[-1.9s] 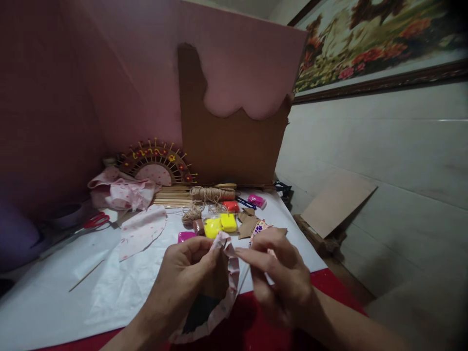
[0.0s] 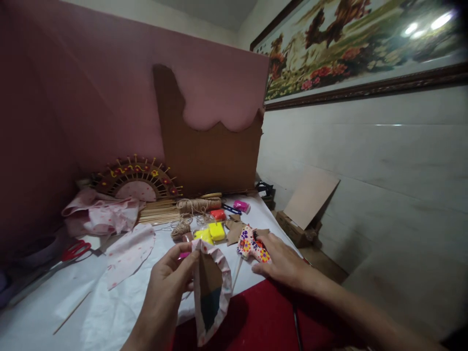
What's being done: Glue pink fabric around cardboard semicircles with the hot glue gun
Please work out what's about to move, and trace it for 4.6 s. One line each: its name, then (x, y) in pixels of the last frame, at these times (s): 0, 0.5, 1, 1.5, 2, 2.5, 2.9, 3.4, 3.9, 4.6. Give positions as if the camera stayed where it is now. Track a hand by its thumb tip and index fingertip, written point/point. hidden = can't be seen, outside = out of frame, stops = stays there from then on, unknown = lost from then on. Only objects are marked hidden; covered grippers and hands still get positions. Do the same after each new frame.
fabric-edged cardboard semicircle: (211, 289) (196, 283) (193, 284) (236, 270) (236, 272) (231, 277) (208, 310) (199, 323) (201, 326) (202, 326)
floral hot glue gun: (252, 246) (274, 237) (251, 239) (256, 247) (291, 230) (295, 238) (256, 272) (237, 272) stops
printed cardboard scrap: (235, 230) (251, 222) (235, 228) (238, 238) (241, 247) stops
left hand: (203, 247)/(198, 249) (193, 242)/(192, 247) (192, 242)/(192, 245) (222, 241)/(223, 240) (224, 245)/(225, 242) (228, 242)/(225, 245) (212, 261)/(211, 270) (202, 268)/(206, 274) (204, 270)/(207, 279) (205, 271)/(208, 279)
right hand: (255, 258)/(254, 240) (258, 253)/(274, 273) (258, 249)/(250, 239) (270, 256)/(257, 250) (284, 242)/(277, 242) (291, 250)/(275, 250) (259, 292)/(242, 287) (238, 292)/(227, 284) (234, 291)/(226, 289) (233, 293)/(221, 286)

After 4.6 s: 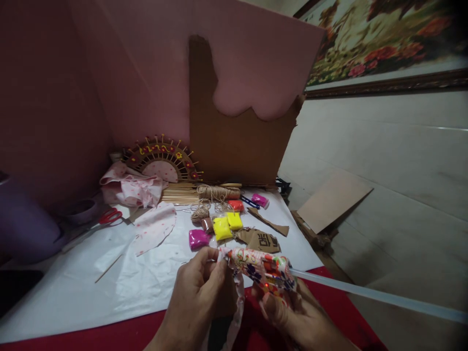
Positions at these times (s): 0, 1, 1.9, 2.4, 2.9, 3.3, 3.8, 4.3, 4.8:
fabric-edged cardboard semicircle: (225, 310) (228, 310) (232, 311) (235, 312) (224, 302) (219, 297) (224, 301) (223, 293) (224, 292)
floral hot glue gun: (263, 268) (266, 271) (270, 271) (275, 271) (305, 238) (268, 248) (263, 250) (264, 249) (281, 236)
printed cardboard scrap: (259, 240) (259, 240) (259, 240) (259, 240) (259, 240) (259, 240) (259, 240) (259, 240) (274, 240)
left hand: (230, 259)/(231, 267) (232, 260)/(232, 269) (236, 262)/(237, 261) (238, 264)/(234, 268) (226, 254)/(222, 259) (219, 250)/(216, 253) (226, 254)/(223, 256) (225, 254)/(221, 252) (227, 251)/(222, 249)
right hand: (263, 290)/(244, 277) (264, 293)/(243, 275) (267, 290)/(244, 268) (274, 289)/(260, 284) (294, 252)/(284, 252) (279, 260)/(272, 246) (269, 257)/(265, 242) (261, 248)/(258, 244) (283, 242)/(274, 232)

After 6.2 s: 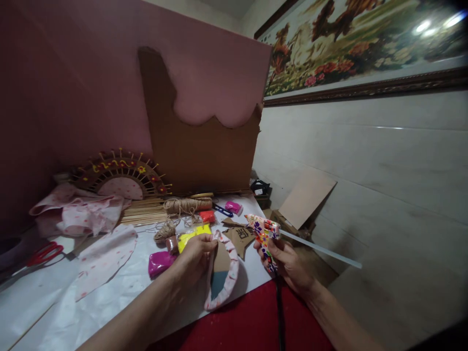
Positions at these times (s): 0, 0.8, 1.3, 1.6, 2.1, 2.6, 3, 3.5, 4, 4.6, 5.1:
fabric-edged cardboard semicircle: (222, 270) (182, 309) (179, 311) (177, 317) (182, 325) (184, 330) (186, 334) stops
floral hot glue gun: (265, 234) (254, 244) (238, 255) (230, 256) (217, 258) stops
printed cardboard scrap: (241, 237) (232, 244) (235, 241) stops
left hand: (218, 237)/(219, 242) (184, 271)/(174, 270) (180, 273)/(170, 271) (183, 273)/(176, 273) (191, 282)/(190, 285) (195, 288)/(195, 293) (196, 289)/(200, 295) (195, 291)/(201, 294) (196, 288)/(193, 296) (195, 286)/(193, 290) (195, 284)/(193, 288)
right hand: (266, 240)/(258, 244) (257, 252)/(251, 256) (249, 264)/(241, 247) (245, 265)/(237, 248) (192, 259)/(190, 279) (195, 264)/(200, 279) (194, 272)/(202, 281) (188, 282)/(200, 283) (195, 276)/(197, 288) (193, 278)/(193, 287) (196, 268)/(196, 284)

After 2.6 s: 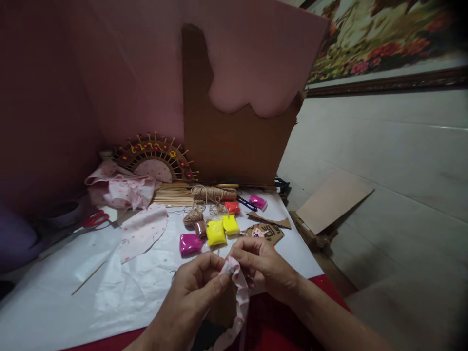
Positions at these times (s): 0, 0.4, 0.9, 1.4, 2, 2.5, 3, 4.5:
left hand: (236, 273)/(233, 278) (236, 274)/(236, 280) (234, 275)/(237, 280) (234, 273)/(229, 279) (234, 271)/(228, 273) (233, 268)/(228, 271) (221, 258)/(218, 261) (230, 262)/(224, 263)
right hand: (233, 250)/(235, 264) (234, 257)/(238, 267) (228, 266)/(236, 268) (231, 261)/(231, 273) (229, 263)/(227, 270) (233, 253)/(230, 269) (227, 258)/(234, 267) (228, 265)/(230, 270)

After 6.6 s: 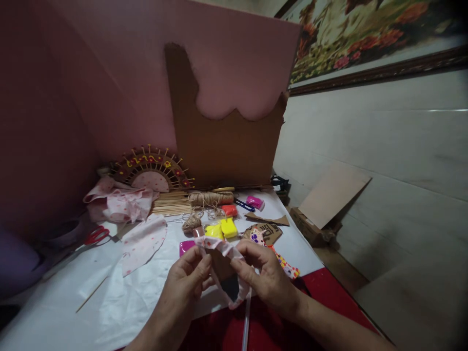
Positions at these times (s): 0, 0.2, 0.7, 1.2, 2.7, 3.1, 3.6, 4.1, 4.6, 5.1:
fabric-edged cardboard semicircle: (225, 272) (226, 277) (230, 287) (234, 291) (234, 291) (234, 292) (234, 292) (234, 293) (222, 271) (228, 274)
left hand: (216, 255)/(215, 249) (222, 262)/(218, 256) (220, 260)/(218, 258) (225, 265)/(223, 273) (229, 270)/(227, 274) (228, 270)/(227, 272) (224, 262)/(221, 275) (228, 269)/(221, 275) (212, 254)/(208, 259) (218, 256)/(213, 262)
right hand: (233, 260)/(234, 268) (232, 266)/(233, 277) (232, 266)/(234, 277) (231, 267)/(233, 276) (232, 269)/(233, 277) (231, 271)/(233, 277) (230, 267)/(230, 274) (229, 267)/(226, 272) (230, 260)/(233, 269) (230, 257)/(241, 267)

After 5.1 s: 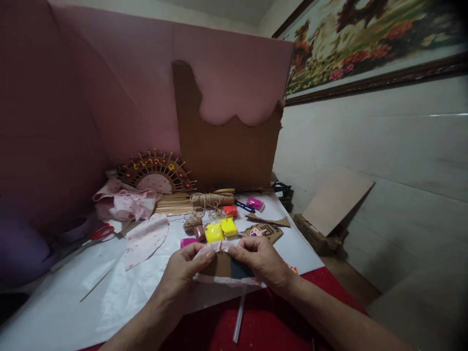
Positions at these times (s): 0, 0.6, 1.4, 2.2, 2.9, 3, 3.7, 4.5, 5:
fabric-edged cardboard semicircle: (226, 264) (227, 255) (225, 259) (239, 235) (244, 228) (245, 225) (237, 233) (229, 252) (164, 215)
pink fabric semicircle: (146, 240) (146, 240) (146, 240) (152, 234) (171, 243) (176, 243) (186, 274) stops
left hand: (217, 246)/(212, 254) (211, 240)/(211, 254) (207, 240)/(207, 254) (141, 224)/(133, 219) (157, 228)/(165, 214) (163, 231)/(171, 217) (188, 228)/(194, 229) (208, 243)/(213, 252) (140, 211)/(143, 211)
right hand: (228, 247)/(239, 259) (234, 239)/(244, 253) (234, 243)/(240, 258) (251, 224)/(254, 240) (254, 216)/(253, 228) (255, 216)/(253, 226) (250, 222)/(250, 238) (240, 239)/(246, 253) (255, 226)/(244, 233)

